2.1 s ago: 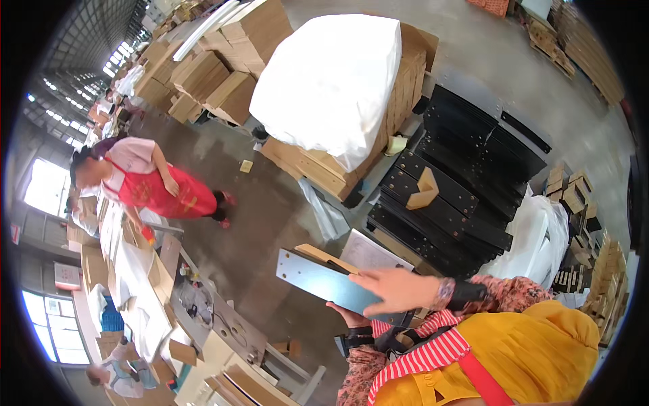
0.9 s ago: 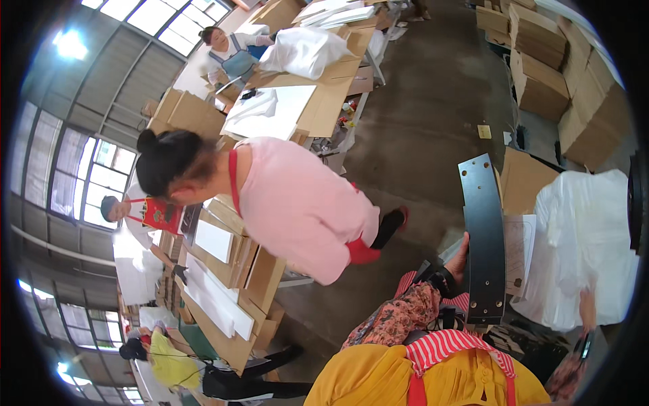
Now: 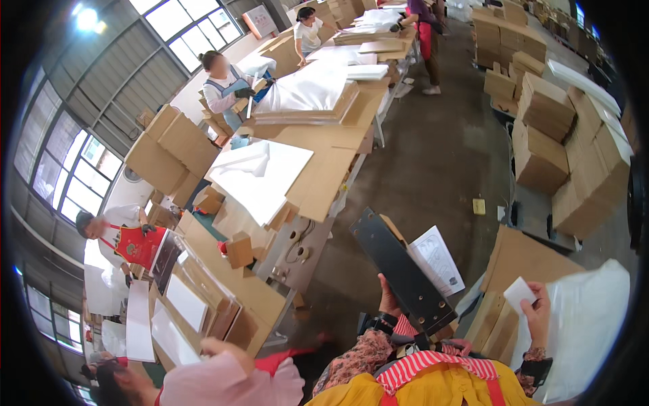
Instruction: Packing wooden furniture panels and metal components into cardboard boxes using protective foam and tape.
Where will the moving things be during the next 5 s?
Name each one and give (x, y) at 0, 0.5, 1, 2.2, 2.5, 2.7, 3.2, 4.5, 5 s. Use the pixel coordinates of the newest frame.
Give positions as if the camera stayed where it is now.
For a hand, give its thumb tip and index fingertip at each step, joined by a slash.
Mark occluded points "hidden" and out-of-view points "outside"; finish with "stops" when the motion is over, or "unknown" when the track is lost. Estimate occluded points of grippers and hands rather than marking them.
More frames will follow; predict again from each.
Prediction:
bunch of long black panels: (402, 272) (346, 184) (310, 168) (276, 131) (253, 137) (253, 130) (261, 125) stops
long narrow cardboard box: (396, 231) (365, 177) (318, 161) (301, 158) (300, 160) (296, 157) (295, 161) (344, 62) (324, 78)
printed instruction sheet: (436, 262) (376, 174) (329, 164) (320, 160) (319, 160) (314, 157) (307, 147) (289, 148) (289, 148)
small white foam block: (519, 295) (459, 183) (340, 145) (315, 140) stops
left hand: (376, 274)/(404, 266) (328, 198)/(349, 188) (299, 188)/(308, 179) (306, 174)/(309, 173) (308, 175)/(312, 176) (303, 175)/(306, 174) (292, 176)/(297, 176) (350, 90)/(343, 90) (327, 128)/(319, 131)
right hand: (526, 300)/(530, 283) (463, 186)/(464, 178) (345, 143)/(345, 143) (276, 134)/(278, 139) (259, 136)/(261, 133) (261, 141)/(259, 137) (309, 139)/(306, 141) (356, 68)/(356, 74) (341, 81)/(339, 90)

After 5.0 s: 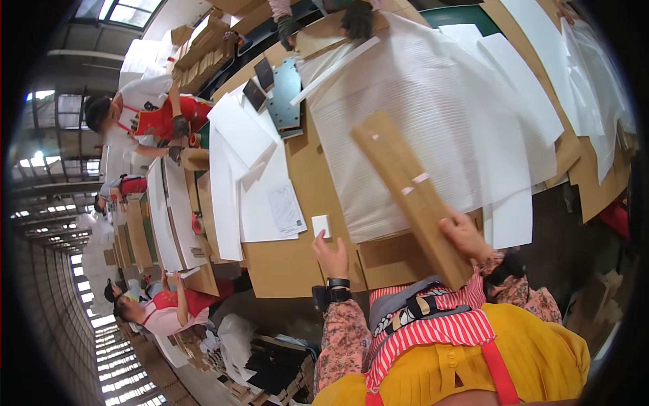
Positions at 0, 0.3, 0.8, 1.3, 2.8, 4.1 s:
long narrow cardboard box: (414, 198) (320, 227) (320, 209) (314, 204) stops
small white foam block: (320, 225) (316, 230) (277, 237) hidden hidden (283, 236)
left hand: (345, 236)/(332, 228) (329, 238)/(318, 223) (273, 229)/(260, 223) (250, 176)/(249, 181) (305, 129)/(305, 131) (244, 272)/(246, 271)
right hand: (443, 222)/(436, 204) (339, 241)/(339, 226) (336, 221)/(347, 207) (341, 226)/(350, 215) (333, 228)/(345, 218) (346, 232)/(353, 214)

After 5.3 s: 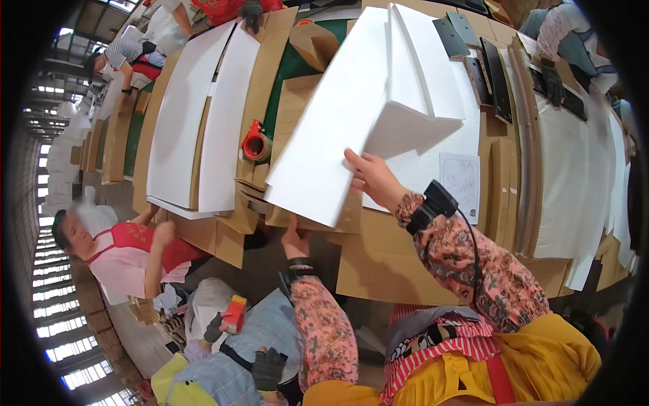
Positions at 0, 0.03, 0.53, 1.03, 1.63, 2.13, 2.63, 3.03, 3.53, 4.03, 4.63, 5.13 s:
long white foam board: (330, 122) (324, 118) (361, 104) stops
oak wood panel: (304, 152) (343, 197) (440, 211) (557, 305) (523, 211) (595, 215) (600, 208) (606, 208) (620, 225) (623, 237) hidden hidden
oak wood panel: hidden hidden hidden hidden hidden hidden (508, 205) (508, 205) (508, 205) (508, 205) (508, 205) (483, 202)
left hand: (293, 216)/(298, 217) (298, 216)/(303, 217) (356, 285)/(377, 271) (432, 322)/(436, 316) (422, 221)/(406, 213) (462, 238)/(450, 225) (527, 208)/(519, 195) (529, 204)/(521, 192) (508, 247)/(504, 236) (520, 252)/(512, 240) (462, 238)/(447, 232) (412, 237)/(412, 237)
right hand: (347, 152)/(344, 158) (347, 145)/(340, 153) (441, 200)/(440, 188) (525, 306)/(523, 283) (496, 236)/(508, 216) (543, 233)/(551, 217) (569, 223)/(575, 216) (571, 222)/(577, 213) (571, 243)/(577, 232) (565, 247)/(571, 236) (578, 263)/(582, 254) (603, 232)/(603, 227)

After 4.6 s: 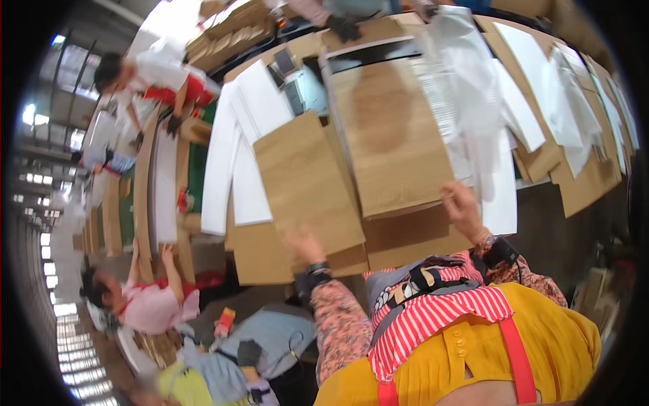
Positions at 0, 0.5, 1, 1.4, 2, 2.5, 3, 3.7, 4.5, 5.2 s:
long narrow cardboard box: (341, 167) (341, 167) (341, 167) (341, 167) (341, 167) (341, 167) (341, 167) (355, 153) (446, 130) (454, 120)
oak wood panel: (307, 188) (303, 194) (312, 202) (389, 145) (382, 139) (381, 139) (385, 141) (394, 119) stops
left hand: (303, 227)/(291, 226) (270, 238)/(278, 239) (273, 272)/(283, 267) (347, 202)/(347, 206) (343, 182)/(335, 179) (356, 224)/(350, 217) (344, 218)/(329, 209) (381, 214)/(342, 187) (357, 202)/(338, 206) (321, 207)/(316, 209)
right hand: (444, 198)/(445, 186) (490, 145)/(489, 139) (371, 210)/(366, 201) (439, 151)/(436, 146) (428, 137)/(433, 124) (436, 173)/(439, 157) (442, 172)/(447, 156) (392, 186)/(395, 158) (446, 142)/(449, 126) (457, 132)/(465, 116)

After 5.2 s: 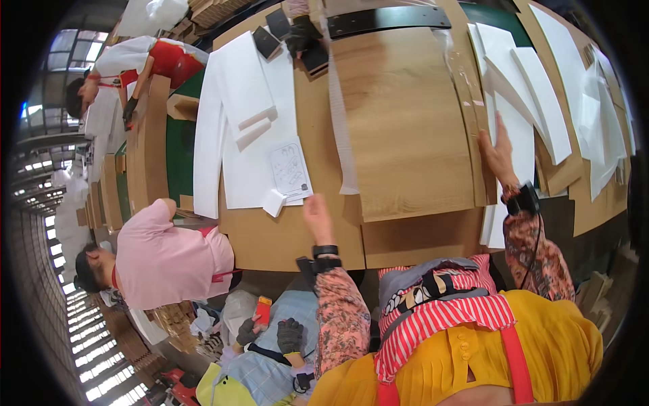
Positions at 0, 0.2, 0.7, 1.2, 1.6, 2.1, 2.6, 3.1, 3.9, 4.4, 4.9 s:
printed instruction sheet: (290, 170) (290, 170) (292, 153) (389, 139) (399, 141) (399, 141) (399, 141) (399, 141) (399, 141) (399, 141) hidden
small white foam block: (274, 202) (261, 206) (298, 186) (376, 207) (465, 47) (433, 40) (455, 39) (455, 39) hidden hidden hidden
small clear hardware bag: hidden hidden hidden hidden hidden hidden (453, 221) (398, 134) hidden hidden hidden
left hand: (319, 195)/(313, 195) (272, 199)/(250, 205) (310, 185)/(289, 185) (348, 198)/(363, 189) (446, 270)/(437, 270) (457, 266)/(454, 266) (446, 222)/(444, 223) (405, 161)/(397, 147) (428, 350)/(429, 350) (394, 359)/(395, 356) (370, 367)/(373, 365)
right hand: (485, 130)/(496, 112) (455, 136)/(454, 123) (306, 162)/(312, 142) (400, 180)/(394, 145) (465, 47)/(466, 41) (427, 36)/(429, 31) (507, 88)/(506, 83) (521, 221)/(521, 217) (427, 321)/(424, 320) (358, 363)/(357, 360) (316, 340)/(316, 337)

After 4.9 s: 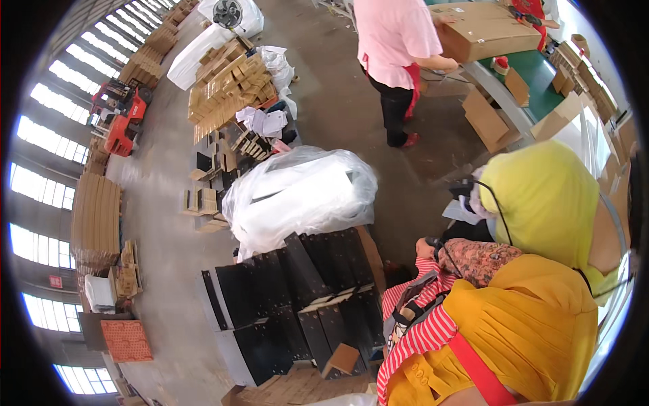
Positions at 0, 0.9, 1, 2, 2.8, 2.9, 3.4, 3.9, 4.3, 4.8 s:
long narrow cardboard box: hidden hidden hidden (228, 67) (226, 70) (222, 77) (279, 84) (292, 85) (276, 98) (281, 95)
printed instruction sheet: hidden (272, 124) (272, 124) (272, 124) (272, 124) (272, 124) (272, 124) (276, 125) (254, 99) (268, 97)
left hand: (392, 335)/(391, 337) (317, 196)/(319, 201) (314, 190)/(316, 195) (267, 115)/(270, 118) (261, 70)/(264, 73) (249, 66)/(252, 71) (279, 86)/(283, 86) (289, 81)/(294, 85) (278, 95)/(280, 99) (285, 91)/(287, 96)
right hand: (416, 256)/(416, 253) (425, 158)/(428, 161) (423, 154)/(426, 158) (299, 59)/(301, 60) (231, 70)/(228, 70) (231, 68)/(227, 72) (271, 108)/(272, 108) (273, 121)/(272, 119) (258, 95)/(260, 98) (239, 132)/(230, 143)

